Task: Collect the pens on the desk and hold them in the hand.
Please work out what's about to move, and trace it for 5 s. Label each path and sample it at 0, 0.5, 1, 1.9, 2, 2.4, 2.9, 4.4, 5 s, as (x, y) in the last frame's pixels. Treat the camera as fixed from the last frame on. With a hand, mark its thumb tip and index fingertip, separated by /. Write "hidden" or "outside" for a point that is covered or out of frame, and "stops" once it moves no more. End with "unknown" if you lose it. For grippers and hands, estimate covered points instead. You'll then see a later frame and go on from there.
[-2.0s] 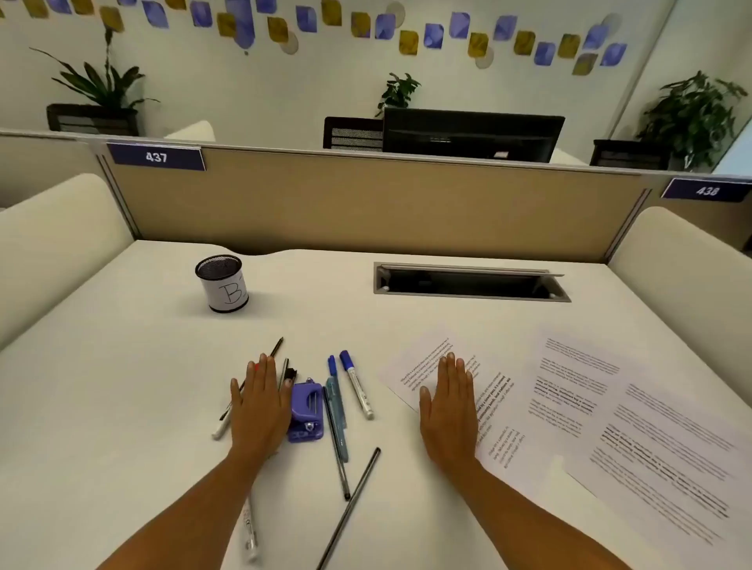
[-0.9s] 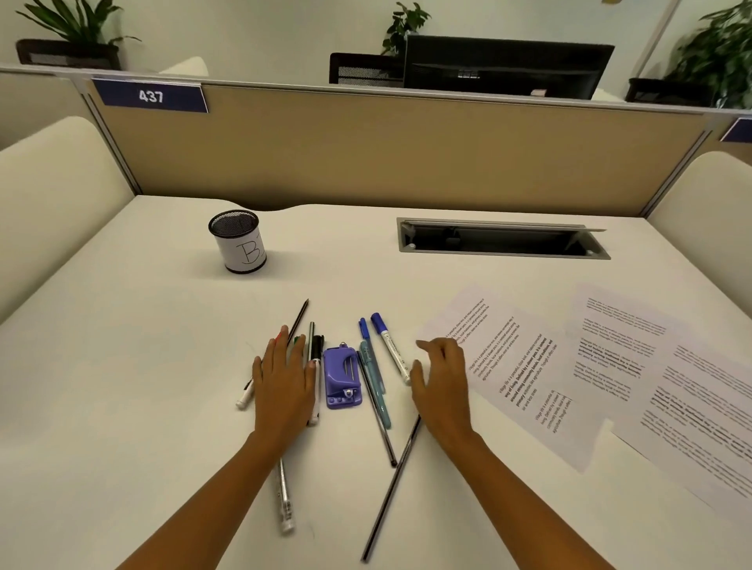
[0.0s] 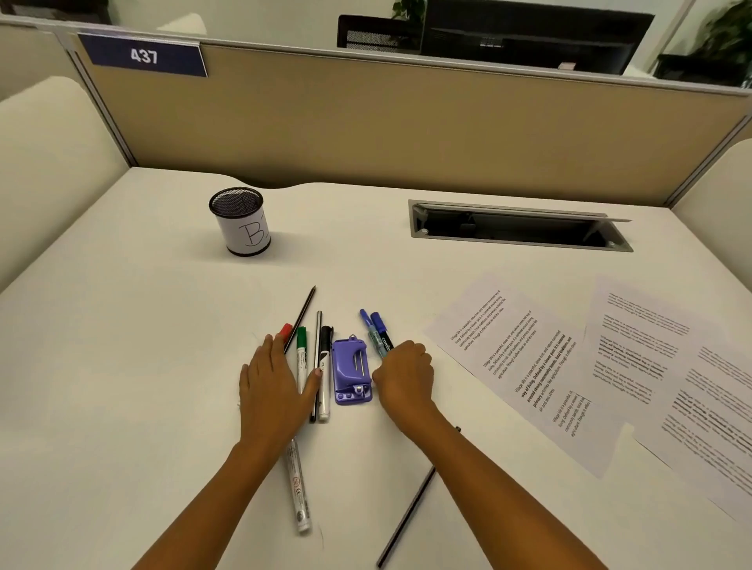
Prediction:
bunch of pens and markers: (385, 349) (416, 319) (429, 348) (429, 351) (437, 355) (467, 373) (488, 444) (448, 436) (423, 419)
left hand: (315, 368)/(277, 332) (311, 370)/(276, 333) (306, 371)/(268, 340) (294, 374)/(268, 343) (300, 374)/(283, 342) (440, 451)/(426, 433) (428, 474)/(420, 426) (278, 458)/(250, 416) (254, 358)/(234, 342)
right hand: (385, 361)/(401, 348) (403, 327)/(409, 331) (405, 342)/(418, 335) (408, 340)/(418, 350) (415, 336)/(422, 353) (442, 378)/(450, 382) (450, 450)/(466, 436) (416, 420)/(422, 440) (399, 406)/(412, 435)

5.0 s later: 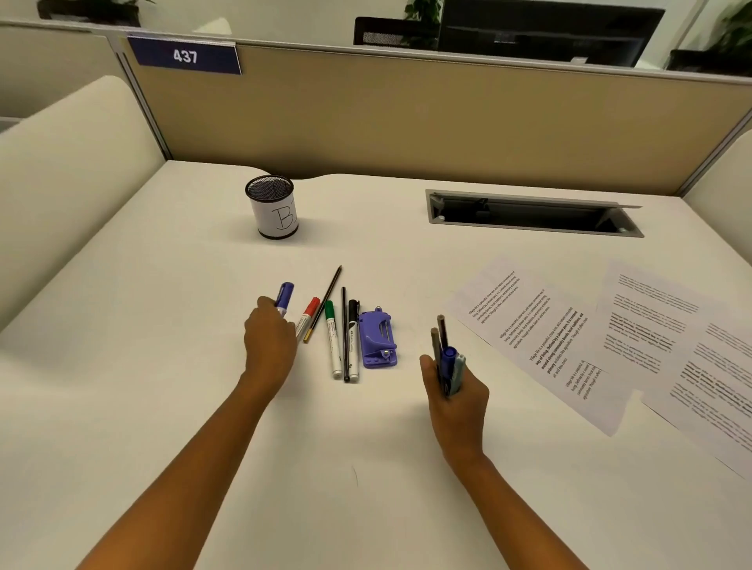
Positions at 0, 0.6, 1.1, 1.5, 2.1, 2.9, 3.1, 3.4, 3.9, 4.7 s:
bunch of pens and markers: (449, 367) (458, 356) (461, 361) (459, 353) (382, 318) (410, 317) (430, 302) (456, 282) (438, 332) (442, 325)
left hand: (291, 323)/(273, 309) (298, 312)/(278, 307) (337, 332)/(314, 317) (343, 331)/(313, 315) (376, 330)/(381, 315) (332, 297)/(373, 301) (319, 305)/(349, 301) (329, 310)/(350, 305) (326, 314)/(339, 306) (326, 327)/(308, 312)
right hand: (426, 360)/(439, 382) (436, 351)/(445, 367) (439, 355)/(450, 374) (436, 349)/(440, 365) (375, 309)/(383, 310) (389, 320)/(405, 302) (409, 308)/(425, 290) (423, 284)/(451, 261) (414, 331)/(434, 314) (414, 330)/(438, 310)

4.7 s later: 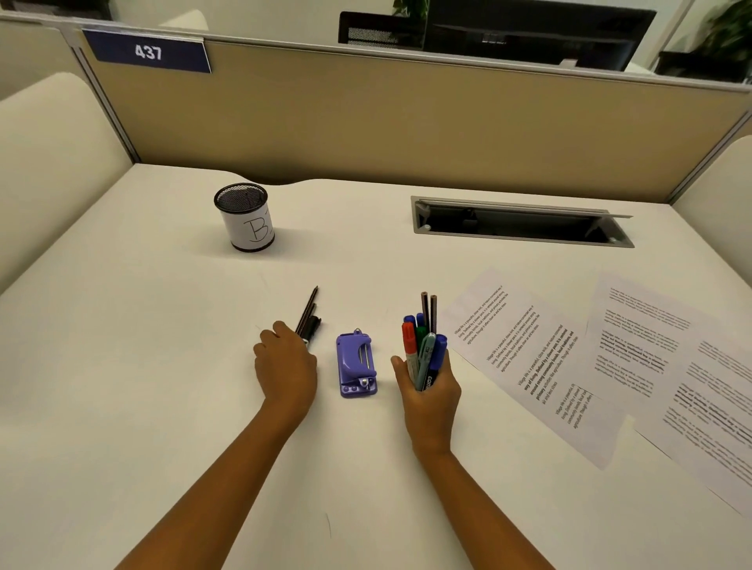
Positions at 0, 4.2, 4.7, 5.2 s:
bunch of pens and markers: (424, 353) (432, 433) (425, 426) (396, 404)
left hand: (301, 352)/(282, 336) (475, 424)/(422, 379) (458, 440)/(421, 405) (418, 396)/(393, 370)

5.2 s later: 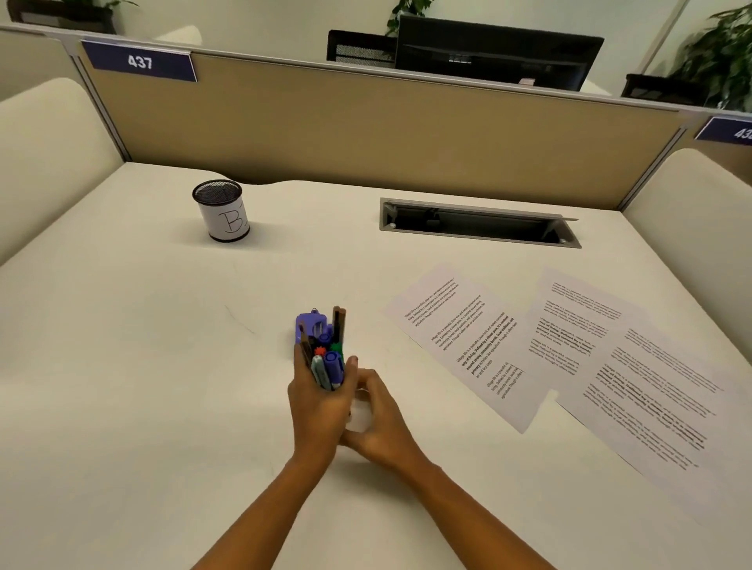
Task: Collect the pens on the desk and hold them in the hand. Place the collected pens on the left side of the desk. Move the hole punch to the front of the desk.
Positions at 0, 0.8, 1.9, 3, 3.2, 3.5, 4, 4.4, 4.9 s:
bunch of pens and markers: (325, 358) (148, 348) (71, 358) (61, 369) stops
purple hole punch: (311, 328) (311, 328) (311, 328) (297, 337) (295, 346) (300, 345) (310, 341) (377, 288) (423, 242)
left hand: (353, 359)/(329, 333) (166, 352)/(123, 325) (100, 352)/(24, 332) (243, 361)/(229, 326) (243, 362)/(232, 328) (241, 363)/(232, 330) (252, 354)/(240, 317) (332, 329)/(318, 293) (361, 321)/(342, 286)
right hand: (327, 426)/(344, 374) (351, 332)/(374, 302) (343, 331)/(366, 304) (301, 336)/(308, 315) (311, 351)/(299, 322) (269, 343)/(339, 335) (282, 338)/(344, 328) (353, 284)/(410, 276) (403, 239)/(446, 236)

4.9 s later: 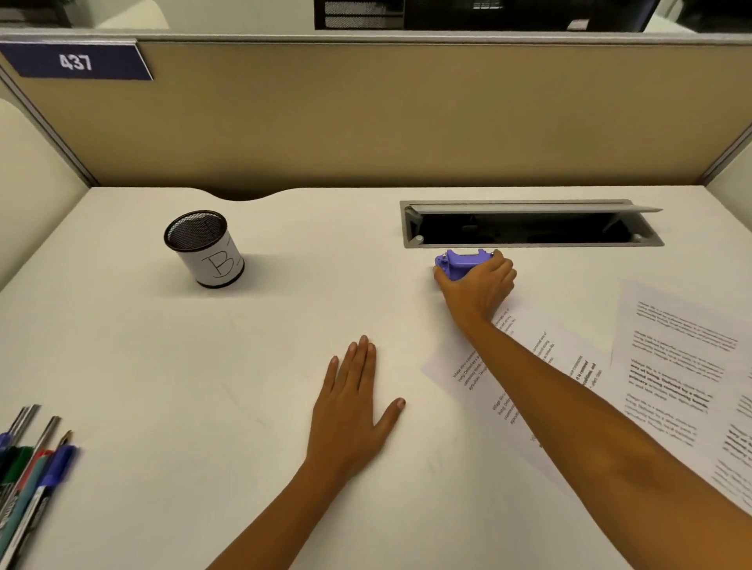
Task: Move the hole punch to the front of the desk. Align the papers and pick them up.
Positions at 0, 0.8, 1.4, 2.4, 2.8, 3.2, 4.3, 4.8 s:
printed paper sheets: (646, 394) (646, 394) (646, 394) (625, 407) (569, 426) (566, 427) (512, 421) (510, 422)
left hand: (399, 395)/(368, 343) (399, 393)/(369, 342) (433, 405)/(419, 365) (477, 404)/(431, 354) (486, 401)/(433, 350) (503, 426)/(467, 381) (491, 421)/(466, 380) (492, 422)/(468, 383)
right hand: (438, 264)/(494, 254) (434, 252)/(499, 237) (530, 330)/(573, 304) (641, 426)/(703, 410) (588, 442)/(625, 407) (716, 464)/outside (583, 431)/(631, 409) (583, 445)/(619, 411)

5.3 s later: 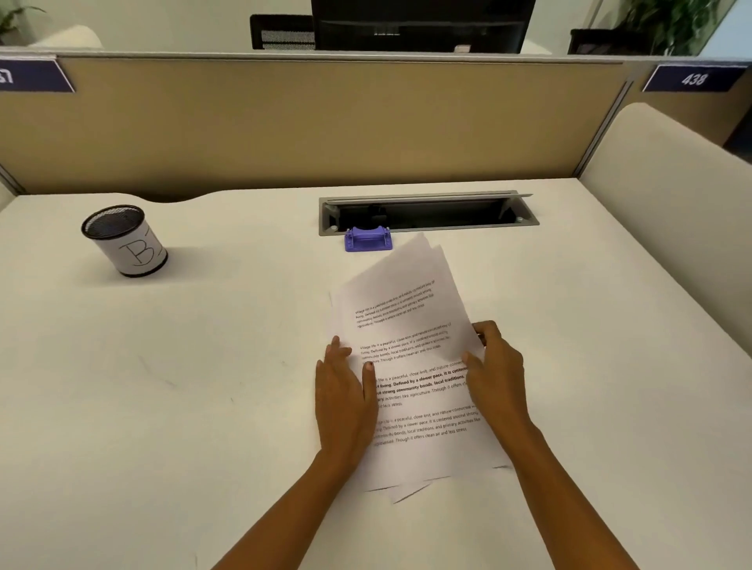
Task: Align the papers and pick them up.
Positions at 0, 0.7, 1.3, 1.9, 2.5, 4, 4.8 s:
printed paper sheets: (411, 364) (314, 239) (285, 325) (293, 323) (302, 331) (257, 349) (288, 351)
left hand: (363, 362)/(343, 339) (228, 269)/(216, 267) (194, 307)/(207, 317) (214, 327)/(214, 323) (232, 352)/(231, 356) (177, 334)/(167, 338) (189, 347)/(173, 348)
right hand: (468, 351)/(469, 329) (404, 296)/(422, 282) (383, 314)/(398, 298) (382, 324)/(386, 310) (384, 343)/(388, 325) (366, 296)/(392, 247) (406, 344)/(407, 330)

